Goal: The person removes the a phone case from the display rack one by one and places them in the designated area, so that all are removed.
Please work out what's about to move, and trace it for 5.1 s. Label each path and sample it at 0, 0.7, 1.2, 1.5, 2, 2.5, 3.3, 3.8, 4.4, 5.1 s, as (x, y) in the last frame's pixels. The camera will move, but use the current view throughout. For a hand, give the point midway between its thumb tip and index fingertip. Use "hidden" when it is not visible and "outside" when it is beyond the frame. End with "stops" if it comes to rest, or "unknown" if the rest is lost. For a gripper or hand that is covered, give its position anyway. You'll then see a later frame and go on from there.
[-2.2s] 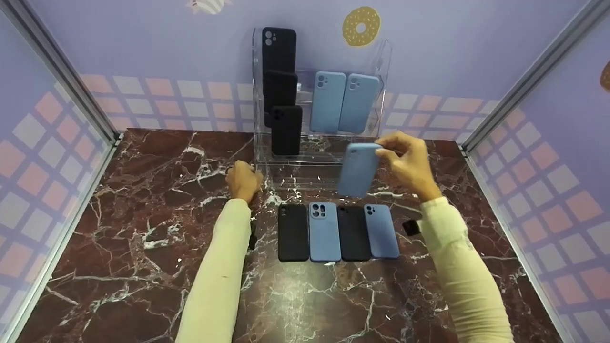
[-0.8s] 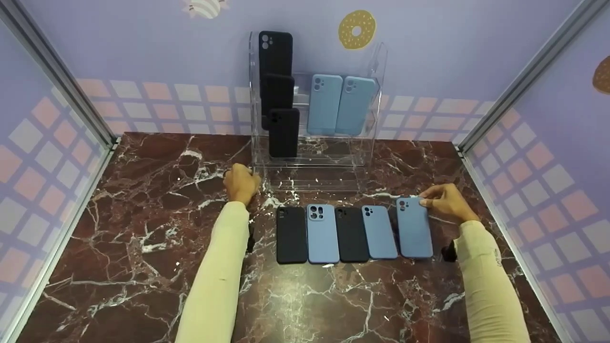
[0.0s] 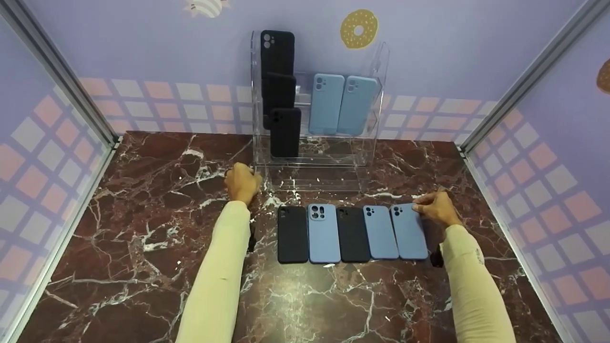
right hand: (410, 202) (408, 204) (407, 200) (397, 193) (360, 183) (314, 169) (292, 122) (291, 115) (292, 121) (295, 117)

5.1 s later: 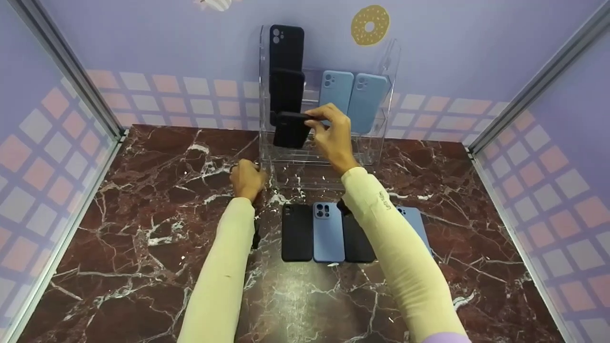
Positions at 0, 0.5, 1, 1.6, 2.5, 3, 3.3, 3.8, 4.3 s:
black phone case: (293, 131) (305, 138) (356, 154) (423, 180) (450, 220) (448, 233) (444, 233) stops
right hand: (303, 114) (319, 120) (371, 133) (435, 154) (454, 189) (448, 199) (445, 199) (441, 199) (438, 200)

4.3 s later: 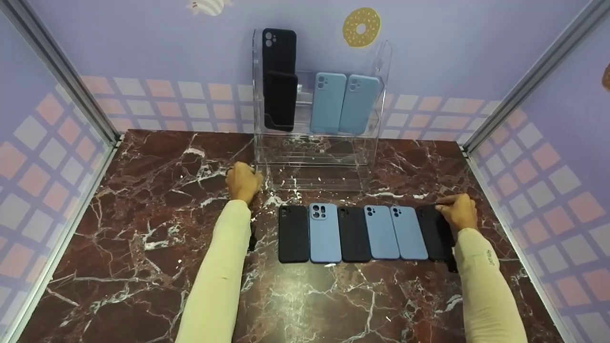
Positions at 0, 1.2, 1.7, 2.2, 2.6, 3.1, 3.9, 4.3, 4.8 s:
left hand: (255, 172) (255, 171) (254, 170) (254, 170) (254, 171) (255, 171) (245, 152) (275, 112) (346, 81)
right hand: (433, 199) (426, 187) (393, 173) (368, 171) (364, 168) (368, 170) stops

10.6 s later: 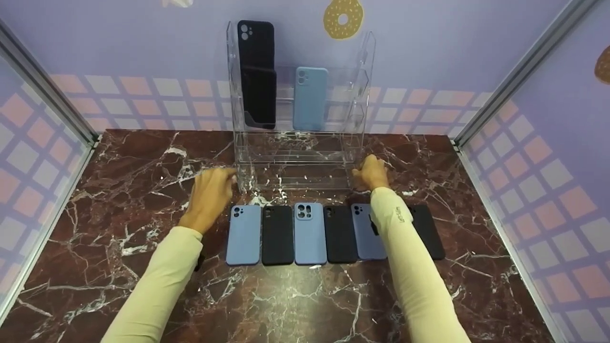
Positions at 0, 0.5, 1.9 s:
left hand: (234, 171) (268, 110) (315, 75)

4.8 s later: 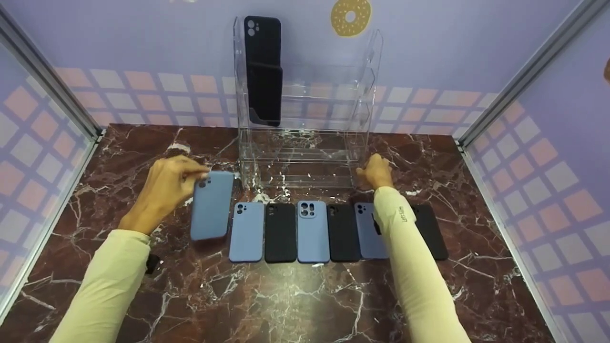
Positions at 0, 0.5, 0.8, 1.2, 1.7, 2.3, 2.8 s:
light blue phone case: (212, 206) (208, 227) (211, 229) stops
left hand: (204, 169) (202, 189) (206, 192) (210, 195) (206, 193) (190, 127) (223, 74)

